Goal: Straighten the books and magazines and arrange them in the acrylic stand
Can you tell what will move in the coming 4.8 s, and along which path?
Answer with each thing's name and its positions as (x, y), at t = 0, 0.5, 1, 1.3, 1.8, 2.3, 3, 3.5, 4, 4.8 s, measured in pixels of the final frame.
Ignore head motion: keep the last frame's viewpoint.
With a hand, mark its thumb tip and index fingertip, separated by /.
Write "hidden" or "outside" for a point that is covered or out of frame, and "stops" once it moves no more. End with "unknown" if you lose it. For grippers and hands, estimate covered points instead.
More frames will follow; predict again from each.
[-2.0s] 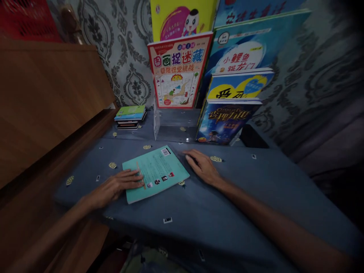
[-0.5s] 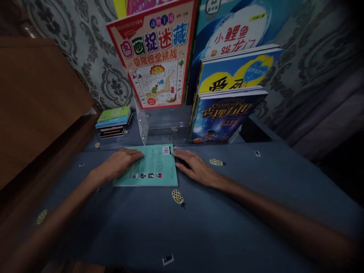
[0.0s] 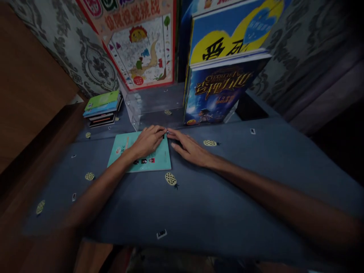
teal illustrated Journey to the West book: (140, 150) (139, 151) (139, 153) (138, 152) (133, 155) (136, 154) (142, 151) stops
left hand: (162, 137)/(168, 132) (166, 171)/(173, 160) (126, 148)/(132, 143) (112, 146)/(119, 140) (102, 177)/(111, 167) (101, 182)/(110, 170) (116, 147)/(121, 138) stops
right hand: (172, 145)/(165, 129) (166, 151)/(161, 141) (162, 156)/(158, 146) (134, 175)/(127, 164) (125, 175)/(121, 164) (112, 150)/(110, 146) (123, 146)/(115, 139) (153, 144)/(149, 135) (157, 170)/(153, 151) (160, 171)/(152, 157)

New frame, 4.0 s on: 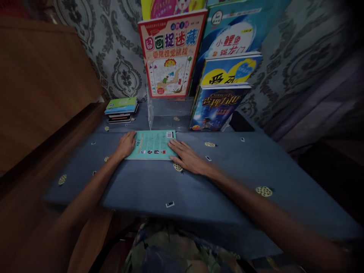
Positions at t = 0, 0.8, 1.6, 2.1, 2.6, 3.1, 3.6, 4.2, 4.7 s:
teal illustrated Journey to the West book: (152, 144) (153, 144) (153, 145) (154, 142) (152, 140) (160, 130) (161, 150) (160, 149) (158, 146)
left hand: (134, 138)/(138, 133) (134, 138)/(137, 133) (146, 137)/(143, 131) (147, 134)/(139, 126) (129, 131)/(122, 121) (131, 136)/(136, 133) (136, 146)/(141, 142) (138, 139)/(143, 136) (138, 137)/(143, 133)
right hand: (169, 157)/(166, 144) (171, 159)/(165, 148) (171, 158)/(166, 151) (171, 156)/(177, 132) (171, 152)/(171, 144) (181, 134)/(179, 132) (184, 141)/(177, 141) (179, 142)/(173, 139) (177, 139)/(171, 135)

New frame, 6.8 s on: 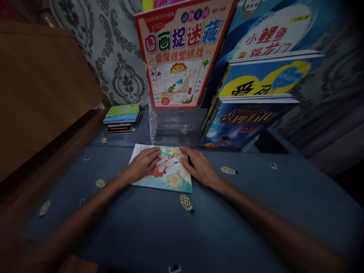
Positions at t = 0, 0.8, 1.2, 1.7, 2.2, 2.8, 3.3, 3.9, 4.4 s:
teal illustrated Journey to the West book: (161, 166) (160, 167) (161, 166) (159, 168) (158, 167) (161, 167) (160, 167) (162, 167) (158, 179)
left hand: (157, 160)/(162, 152) (142, 158)/(146, 150) (139, 172)/(141, 159) (131, 196)/(138, 181) (147, 197)/(155, 183) (142, 160)/(142, 151) (142, 156)/(142, 147) (140, 162)/(142, 156) (129, 176)/(131, 168)
right hand: (182, 160)/(177, 148) (182, 191)/(180, 162) (182, 190)/(180, 162) (182, 190)/(180, 162) (182, 191)/(178, 165) (182, 190)/(179, 166) (157, 166)/(157, 152) (171, 163)/(168, 152) (169, 181)/(171, 164)

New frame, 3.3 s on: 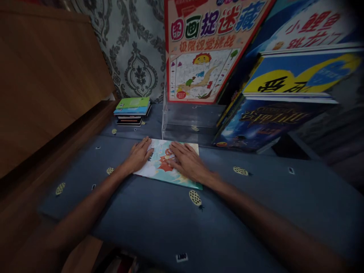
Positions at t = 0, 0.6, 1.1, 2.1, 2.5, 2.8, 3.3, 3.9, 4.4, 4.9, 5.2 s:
teal illustrated Journey to the West book: (169, 162) (171, 162) (168, 173) stops
left hand: (152, 149)/(151, 140) (150, 154)/(151, 149) (139, 167)/(141, 160) (149, 156)/(151, 152) (150, 154)/(153, 149) (150, 154)/(154, 147) (151, 154)/(153, 145) (150, 145)/(150, 137) (152, 139)/(152, 142) (150, 140)/(149, 138) (151, 147)/(154, 142)
right hand: (167, 160)/(167, 147) (181, 158)/(178, 147) (178, 176)/(181, 159) (178, 209)/(177, 185) (176, 206)/(177, 181) (174, 185)/(176, 171) (175, 154)/(174, 145) (180, 152)/(178, 147) stops

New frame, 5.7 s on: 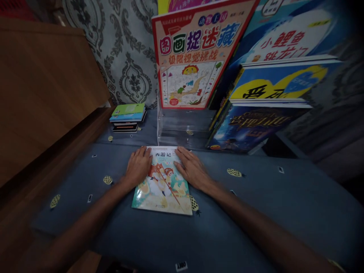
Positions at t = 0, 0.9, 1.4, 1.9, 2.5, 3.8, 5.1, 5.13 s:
teal illustrated Journey to the West book: (163, 177) (163, 176) (163, 176) (162, 176) (156, 185) (150, 182) (198, 186) (202, 186)
left hand: (150, 156)/(151, 150) (174, 165)/(177, 158) (182, 160)/(187, 152) (177, 190)/(185, 176) (161, 201)/(170, 194) (171, 189)/(171, 180) (180, 173)/(177, 163) (186, 172)/(182, 162)
right hand: (175, 162)/(173, 151) (183, 218)/(179, 178) (181, 216)/(177, 180) (179, 217)/(176, 183) (175, 242)/(168, 204) (197, 182)/(190, 174) (250, 215)/(233, 205) (259, 217)/(240, 207)

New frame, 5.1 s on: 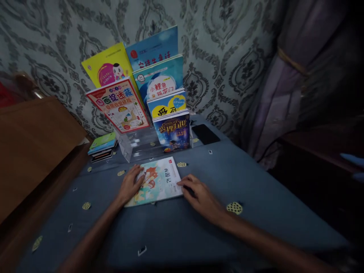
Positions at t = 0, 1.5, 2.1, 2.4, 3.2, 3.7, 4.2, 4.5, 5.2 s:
teal illustrated Journey to the West book: (154, 181) (165, 173) (165, 174) (165, 174) (164, 175) (163, 173) (164, 174) (163, 174) (160, 173)
left hand: (144, 175)/(144, 169) (145, 168)/(147, 162) (147, 170)/(148, 162) (146, 170)/(147, 163) (176, 167)/(182, 160) (183, 191)/(197, 189) (159, 167)/(166, 165) (143, 153)/(152, 153) (144, 156)/(154, 157)
right hand: (183, 188)/(174, 186) (191, 159)/(192, 156) (170, 163)/(170, 156) (172, 163)/(171, 155) (177, 152)/(172, 149) (176, 155)/(172, 152) (174, 164)/(171, 157) (164, 167)/(160, 161) (133, 207)/(127, 196)

